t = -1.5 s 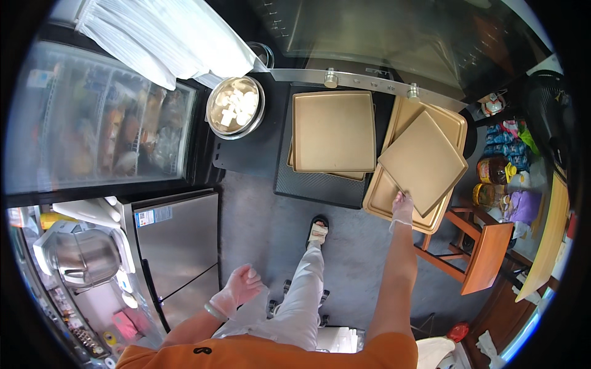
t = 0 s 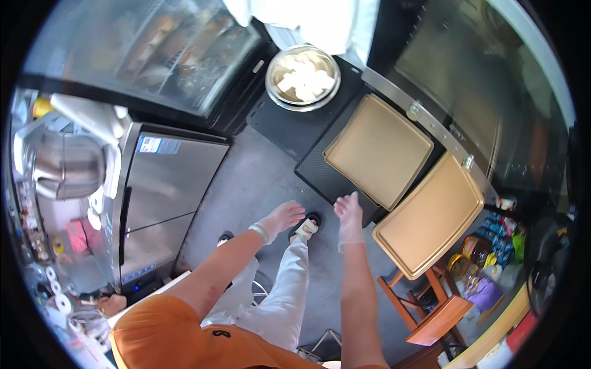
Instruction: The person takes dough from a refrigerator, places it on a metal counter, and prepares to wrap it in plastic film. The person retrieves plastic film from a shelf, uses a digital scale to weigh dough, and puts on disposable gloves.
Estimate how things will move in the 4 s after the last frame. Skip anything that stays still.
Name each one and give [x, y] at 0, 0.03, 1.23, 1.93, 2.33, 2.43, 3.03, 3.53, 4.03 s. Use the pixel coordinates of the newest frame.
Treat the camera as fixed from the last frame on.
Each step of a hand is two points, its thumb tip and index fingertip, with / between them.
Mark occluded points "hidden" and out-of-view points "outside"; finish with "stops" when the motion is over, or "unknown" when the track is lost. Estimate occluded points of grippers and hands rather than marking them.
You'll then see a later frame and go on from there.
pale dough log: hidden hidden [96, 213] [96, 213] [96, 213] [97, 213] [102, 225] stops
left hand: [295, 203]/[302, 205] [289, 203]/[298, 205] [90, 349]/[95, 357] [96, 315]/[96, 308] [96, 304]/[97, 297] [93, 302]/[94, 295] unknown
right hand: [355, 192]/[344, 196] [345, 197]/[335, 201] [135, 307]/[139, 307] [113, 242]/[101, 226] [105, 218]/[93, 202] [103, 215]/[94, 203] [87, 209]/[94, 207] [55, 302]/[56, 301] [55, 313]/[56, 313]

